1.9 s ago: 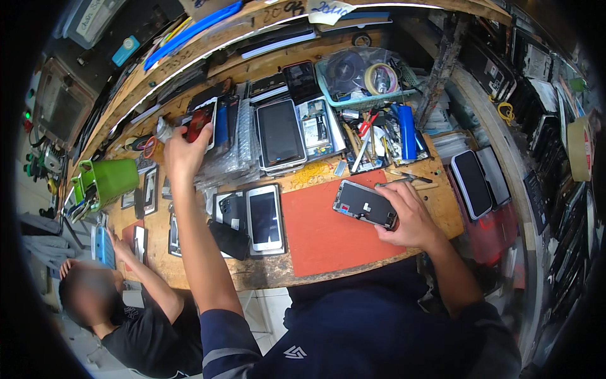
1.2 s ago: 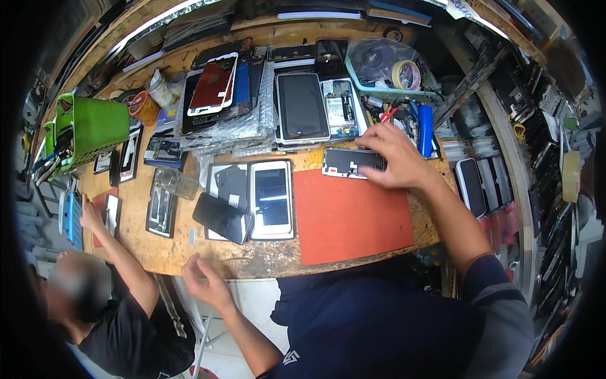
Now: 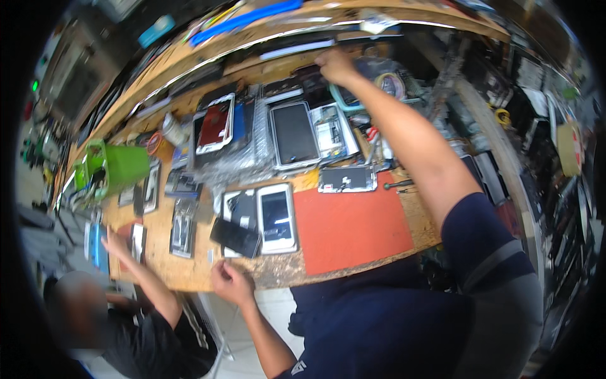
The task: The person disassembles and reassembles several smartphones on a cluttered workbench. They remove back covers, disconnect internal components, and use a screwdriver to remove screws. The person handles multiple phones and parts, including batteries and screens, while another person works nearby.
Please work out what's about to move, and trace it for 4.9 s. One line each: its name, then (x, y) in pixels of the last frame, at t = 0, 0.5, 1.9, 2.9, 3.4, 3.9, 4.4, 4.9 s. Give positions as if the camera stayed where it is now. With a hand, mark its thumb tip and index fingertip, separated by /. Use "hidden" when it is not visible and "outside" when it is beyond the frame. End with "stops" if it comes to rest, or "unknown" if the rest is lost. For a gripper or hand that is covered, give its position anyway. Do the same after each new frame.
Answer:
black smartphone: (235, 237) (237, 237) (352, 244) (358, 239) (360, 238) (368, 232) (358, 237) (357, 240)
black-edged white tray: (491, 176) (491, 176) (491, 176) (491, 176) (487, 178) (267, 224) (267, 213) (267, 213)
silver precision screwdriver: hidden hidden hidden (428, 187) (407, 174) (382, 160) (355, 145) (317, 61)
left hand: (225, 264)/(224, 261) (240, 260)/(242, 226) (353, 258)/(336, 225) (359, 255)/(359, 221) (371, 254)/(365, 222) (366, 249)/(368, 218) (370, 252)/(363, 220) (370, 250)/(360, 220)
right hand: (318, 65)/(315, 63) (316, 67)/(321, 67) (400, 173)/(399, 157) (428, 186)/(429, 179) (499, 185)/(500, 182) (298, 246)/(300, 242) (350, 149)/(351, 147) (311, 64)/(316, 65)

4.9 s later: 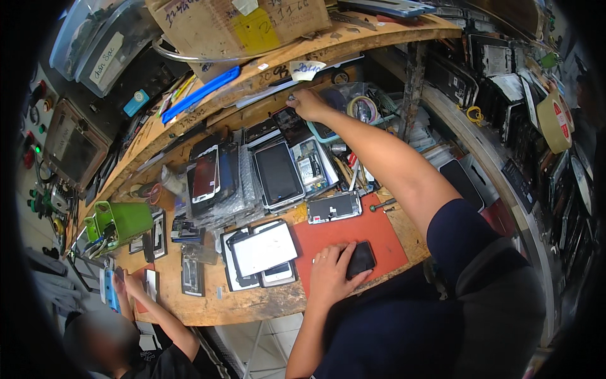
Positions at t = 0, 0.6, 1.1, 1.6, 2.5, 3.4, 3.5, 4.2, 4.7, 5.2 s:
black smartphone: (352, 262) (350, 262) (350, 262) (350, 262) (335, 272) stops
silver precision screwdriver: (292, 98) (291, 91) (298, 92) (376, 156) (393, 241) (394, 244) (394, 244) (395, 243) (396, 248) (395, 248)
left hand: (367, 270)/(353, 244) (356, 237)/(341, 217) (343, 205)/(326, 190) (344, 255)/(331, 230) (342, 283)/(335, 256) stops
right hand: (286, 101)/(292, 101) (282, 92)/(293, 96) (286, 91)/(293, 92) (373, 156)/(376, 156) (396, 233)/(395, 227) (402, 240)/(391, 231) (402, 242)/(390, 232) (406, 247)/(391, 226) stops

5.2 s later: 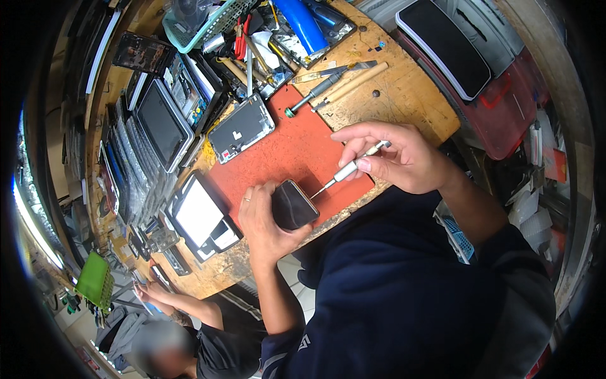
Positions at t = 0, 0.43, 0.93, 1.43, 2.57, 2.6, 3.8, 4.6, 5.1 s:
black smartphone: (290, 207) (293, 204) (294, 203) (296, 200) (297, 198) (297, 197) (318, 172) (324, 177) (279, 212)
black-edged white tray: (198, 210) (198, 210) (198, 210) (198, 210) (198, 210) (198, 210) (198, 210) (197, 216) (182, 204)
silver precision screwdriver: (348, 170) (345, 176) (349, 171) (350, 167) (378, 125) (359, 134) hidden hidden hidden
left hand: (307, 219)/(277, 187) (311, 217)/(282, 184) (310, 215)/(284, 182) (312, 214)/(286, 179) (311, 211)/(284, 180) (312, 211)/(285, 180) (344, 182)/(300, 155) (343, 180)/(302, 149) (285, 221)/(263, 215)
right hand: (362, 165)/(334, 137) (355, 167)/(330, 152) (362, 160)/(335, 143) (376, 170)/(338, 140) (348, 141)/(331, 128) (343, 151)/(327, 140) (349, 137)/(353, 137) (206, 205)/(210, 193) (230, 204)/(225, 202)

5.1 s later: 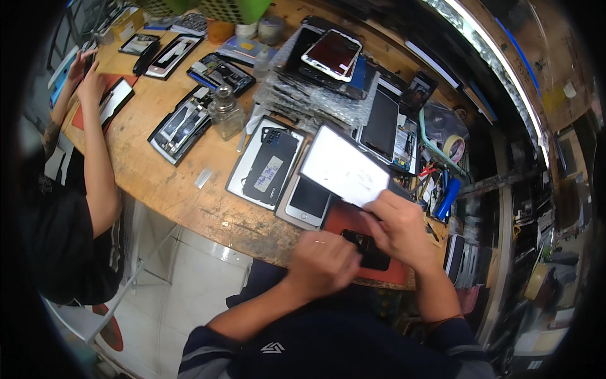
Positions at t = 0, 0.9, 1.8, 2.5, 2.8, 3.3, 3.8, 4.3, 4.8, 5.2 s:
black-edged white tray: (346, 168) (405, 200) (409, 201) (416, 202) (414, 201) (408, 199) (364, 190) (315, 166) stops
silver precision screwdriver: hidden hidden hidden hidden hidden hidden hidden hidden (417, 260) (433, 219)
white smartphone with labeled back: (310, 198) (344, 197) (344, 198) (343, 199) (343, 198) (344, 193) (316, 206) stops
left hand: (354, 258)/(349, 241) (341, 233)/(341, 216) (347, 236)/(337, 222) (336, 239)/(336, 222) (336, 237)/(332, 215) (332, 230)/(328, 205) (296, 221)/(295, 209) (292, 227)/(294, 219) (357, 273)/(380, 234) (363, 261)/(379, 234)
right hand: (366, 216)/(369, 213) (408, 242)/(410, 242) (417, 238)/(419, 236) (415, 244)/(418, 243) (415, 243)/(419, 242) (411, 241)/(415, 240) (372, 234)/(376, 233) (360, 202)/(361, 185) (427, 243)/(428, 241) (431, 224)/(434, 218)

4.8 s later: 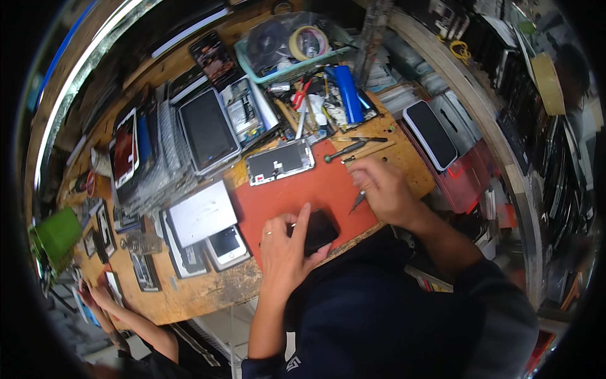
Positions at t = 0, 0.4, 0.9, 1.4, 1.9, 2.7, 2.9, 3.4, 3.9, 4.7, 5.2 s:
black smartphone: (311, 234) (307, 225) (306, 223) (308, 223) (300, 225) (296, 249) (296, 251) (298, 251) (302, 243) (314, 231) (316, 230)
silver precision screwdriver: (360, 198) (352, 129) hidden hidden hidden hidden hidden hidden hidden hidden hidden
small black pry tool: hidden hidden hidden hidden hidden (313, 204) (315, 207) (317, 210) (321, 206) (336, 195) (337, 193)
left hand: (325, 247)/(303, 204) (322, 232)/(307, 202) (327, 228)/(309, 203) (330, 226)/(312, 201) (321, 233)/(295, 211) (303, 279)/(271, 252) (304, 280)/(272, 254) (306, 281)/(276, 258) (316, 273)/(291, 255) (152, 293)/(140, 285) (169, 288)/(164, 281)
right hand: (356, 171)/(357, 166) (357, 136)/(352, 128) (312, 92)/(307, 80) (324, 89)/(321, 82) (335, 125)/(330, 118) (311, 207)/(314, 199) (313, 213)/(315, 202) (317, 216)/(318, 205) (328, 210)/(322, 202) (328, 194)/(325, 191) (333, 192)/(330, 188)

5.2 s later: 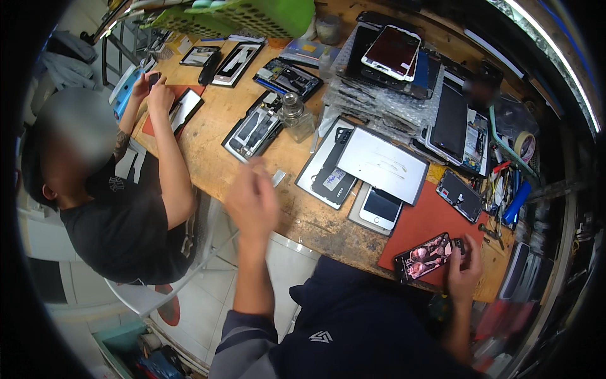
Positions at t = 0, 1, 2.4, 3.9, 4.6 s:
black smartphone: (423, 258) (436, 251) (429, 249) (438, 253) (438, 269)
small black pry tool: (460, 250) (455, 248) (447, 239) (463, 251) (457, 271)
left hand: (269, 177)/(270, 166) (440, 260)/(442, 228) (431, 261)/(436, 227) (443, 264)/(451, 240) (438, 271)/(442, 265)
right hand: (458, 247)/(460, 243) (450, 247)/(452, 240) (444, 241)/(441, 239) (463, 262)/(468, 250) (451, 271)/(460, 264)

